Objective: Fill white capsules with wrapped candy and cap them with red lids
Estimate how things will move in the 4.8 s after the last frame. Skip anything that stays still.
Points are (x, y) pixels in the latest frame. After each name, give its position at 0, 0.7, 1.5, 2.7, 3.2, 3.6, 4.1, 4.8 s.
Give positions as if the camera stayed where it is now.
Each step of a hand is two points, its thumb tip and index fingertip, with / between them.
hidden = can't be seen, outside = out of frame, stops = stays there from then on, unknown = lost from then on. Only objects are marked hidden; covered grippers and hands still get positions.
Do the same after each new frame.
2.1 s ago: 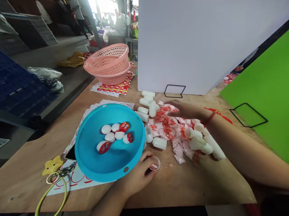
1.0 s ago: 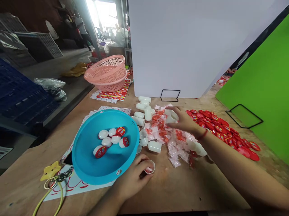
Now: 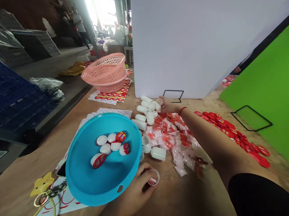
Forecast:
long stack of white capsule cups: (217, 155) (217, 155) (212, 147) (158, 143) stops
short stack of white capsule cups: (205, 154) (205, 154) (205, 154) (198, 150) (148, 132) (146, 139) stops
white capsule cup: (197, 134) (197, 134) (197, 134) (197, 134) (197, 134) (195, 127) (194, 130) (168, 127)
left hand: (152, 183)/(157, 182) (155, 182)/(158, 178) (159, 183)/(160, 178) (158, 183)/(159, 179) (158, 183)/(159, 178) (159, 183)/(159, 178) (157, 183)/(158, 178) (156, 183)/(159, 180)
right hand: (160, 113)/(159, 97) (207, 124)/(202, 118) (205, 141)/(205, 133) (201, 157)/(197, 145) (144, 136)/(146, 126) (191, 128)/(192, 120) (191, 131)/(192, 128) (168, 129)/(166, 119)

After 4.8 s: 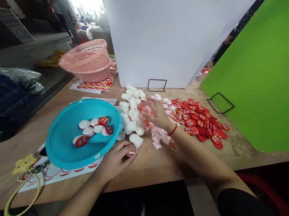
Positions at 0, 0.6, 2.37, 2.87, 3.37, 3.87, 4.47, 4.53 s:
white capsule cup with candy: (131, 151) (129, 152) (125, 153) (124, 152) (121, 160) (136, 155) (135, 157) (135, 158)
red lid: hidden hidden hidden hidden (221, 116) (142, 162) (137, 157) (137, 158)
left hand: (133, 155)/(136, 152) (133, 154)/(135, 152) (135, 155)/(135, 150) (133, 157)/(133, 152) (131, 166)/(129, 161) (133, 162)/(138, 152) (127, 166)/(132, 150) (126, 164)/(132, 152)
right hand: (145, 111)/(145, 103) (177, 103)/(176, 100) (184, 110)/(184, 106) (197, 112)/(197, 107) (218, 113)/(218, 114) (146, 170)/(135, 165) (132, 166)/(122, 159) (132, 166)/(123, 158)

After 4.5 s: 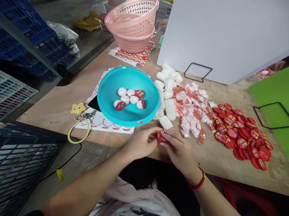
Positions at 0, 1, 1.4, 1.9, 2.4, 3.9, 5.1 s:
white capsule cup with candy: (160, 137) (171, 142) (172, 145) (166, 142) (157, 162) (132, 107) (132, 107)
red lid: (162, 137) (171, 149) (172, 153) (167, 150) (157, 173) (134, 110) (134, 110)
white capsule cup: (166, 122) (166, 122) (166, 122) (166, 122) (166, 122) (166, 122) (166, 135)
left hand: (158, 139)/(165, 131) (170, 148)/(172, 134) (170, 159)/(176, 149) (162, 158)/(165, 140) (154, 177)/(154, 164) unknown
right hand: (163, 142)/(159, 132) (180, 150)/(184, 142) (184, 158)/(187, 154) (173, 161)/(180, 156) (145, 200)/(152, 175) (221, 143)/(220, 134) (179, 137)/(176, 133)

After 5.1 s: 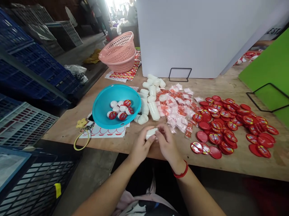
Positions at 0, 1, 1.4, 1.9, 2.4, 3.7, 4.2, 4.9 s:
white capsule cup: (151, 134) (143, 135) (143, 139) (143, 145) (144, 138) (144, 134) (142, 135) (152, 139)
white capsule cup: hidden (157, 129) (146, 132) (142, 139) (155, 123) (145, 118) stops
white capsule cup: hidden hidden hidden hidden (148, 136) (143, 150) (152, 141) (143, 140)
left hand: (154, 134)/(154, 127) (148, 138)/(145, 127) (146, 142)/(144, 132) (138, 133)/(145, 141) (140, 130)/(143, 133) (139, 126)/(145, 129) (137, 134)/(139, 128) (150, 141)/(152, 133)
right hand: (157, 132)/(156, 130) (157, 134)/(154, 123) (147, 135)/(147, 131) (139, 143)/(142, 139) (156, 127)/(155, 120) (146, 150)/(146, 138) (156, 140)/(154, 136) (169, 125)/(172, 124)

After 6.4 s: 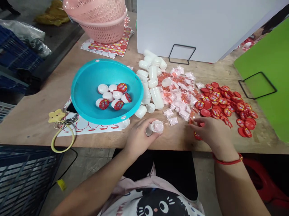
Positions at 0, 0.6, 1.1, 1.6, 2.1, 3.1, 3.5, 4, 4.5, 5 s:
white capsule cup: (157, 127) (157, 128) (156, 129) (154, 130) (156, 131) (154, 129) (155, 130) (168, 121) (161, 124) (159, 125)
white capsule cup: (149, 131) (149, 132) (150, 133) (147, 133) hidden hidden (105, 129) (144, 120) (146, 122) (146, 122)
orange wrapped candy: (192, 120) (158, 129) (156, 130) (154, 131) (155, 134) hidden hidden hidden hidden hidden
red lid: (198, 136) (198, 136) (198, 136) (198, 136) (200, 133) (152, 129) (150, 131) (164, 120) (160, 129) (158, 130)
left hand: (159, 132)/(158, 122) (158, 132)/(158, 123) (156, 133)/(161, 124) (156, 134)/(157, 130) (157, 135)/(155, 135) (137, 145)/(144, 138) (108, 137)/(107, 141) (146, 131)/(153, 131) (157, 123)/(157, 124) (155, 122)/(154, 127)
right hand: (189, 120)/(194, 119) (165, 134)/(158, 129) (162, 138)/(158, 131) (161, 142)/(156, 132) (198, 135)/(197, 124) (155, 138)/(149, 132) (150, 138)/(144, 130) (168, 125)/(164, 120) (165, 126)/(159, 120) (161, 128)/(156, 122)

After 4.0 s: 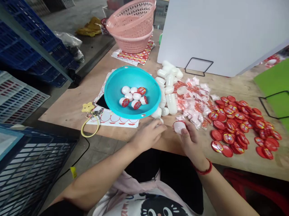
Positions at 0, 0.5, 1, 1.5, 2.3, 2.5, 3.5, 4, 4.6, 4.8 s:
white capsule cup: (179, 127) (172, 129) (170, 129) (180, 122) (140, 106) stops
white capsule cup: (159, 122) (161, 123) (161, 123) (164, 125) (160, 126) (163, 134) (161, 131) (164, 133) (162, 132) (161, 131)
red lid: (178, 124) (173, 132) (171, 132) (179, 119) (135, 104) stops
pink wrapped candy: (185, 127) (185, 127) (185, 127) hidden hidden hidden (184, 129) (184, 129) (169, 128) (169, 128)
left hand: (160, 131)/(166, 132) (171, 125)/(171, 126) (169, 124)/(167, 128) (168, 122)/(172, 123) (165, 127)/(169, 125) (172, 132)/(174, 129) (172, 137)/(167, 126) stops
right hand: (181, 129)/(178, 124) (178, 129)/(172, 123) (175, 130)/(170, 124) (190, 121)/(181, 116) (170, 116)/(174, 100) (174, 131)/(172, 124) (180, 131)/(179, 125) (185, 133)/(186, 128) (171, 139)/(166, 132) (179, 139)/(177, 131)

